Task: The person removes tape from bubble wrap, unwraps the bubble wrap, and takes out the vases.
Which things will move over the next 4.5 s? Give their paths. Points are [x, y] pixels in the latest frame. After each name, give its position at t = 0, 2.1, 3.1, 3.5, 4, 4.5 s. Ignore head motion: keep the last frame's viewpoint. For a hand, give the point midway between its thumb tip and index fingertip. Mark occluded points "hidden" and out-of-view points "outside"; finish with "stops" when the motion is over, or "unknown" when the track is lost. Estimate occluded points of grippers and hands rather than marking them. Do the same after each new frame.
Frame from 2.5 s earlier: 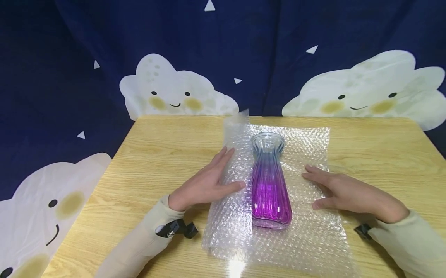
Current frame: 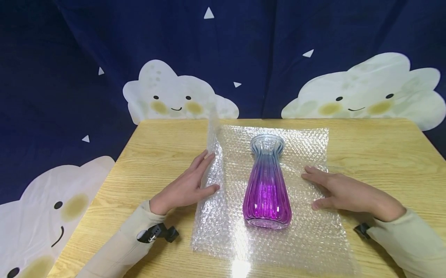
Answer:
left hand: [219, 169] [209, 173] [204, 172] [206, 173] [206, 173] [203, 175]

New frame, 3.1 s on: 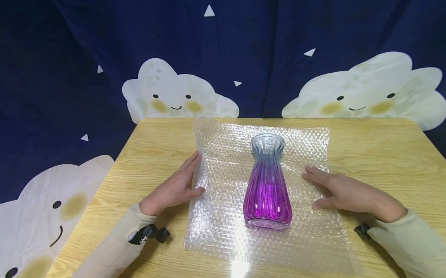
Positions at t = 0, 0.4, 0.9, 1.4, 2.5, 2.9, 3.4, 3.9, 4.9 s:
left hand: [204, 172] [206, 172] [207, 172] [203, 174] [196, 176] [192, 175] [190, 173] [190, 170] [191, 167]

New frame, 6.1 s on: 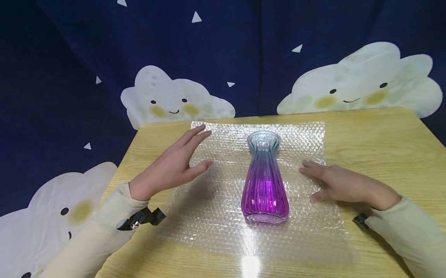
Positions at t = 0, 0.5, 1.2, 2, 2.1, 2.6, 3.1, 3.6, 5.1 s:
left hand: [213, 147] [224, 150] [223, 156] [229, 165] [229, 166] [231, 174] unknown

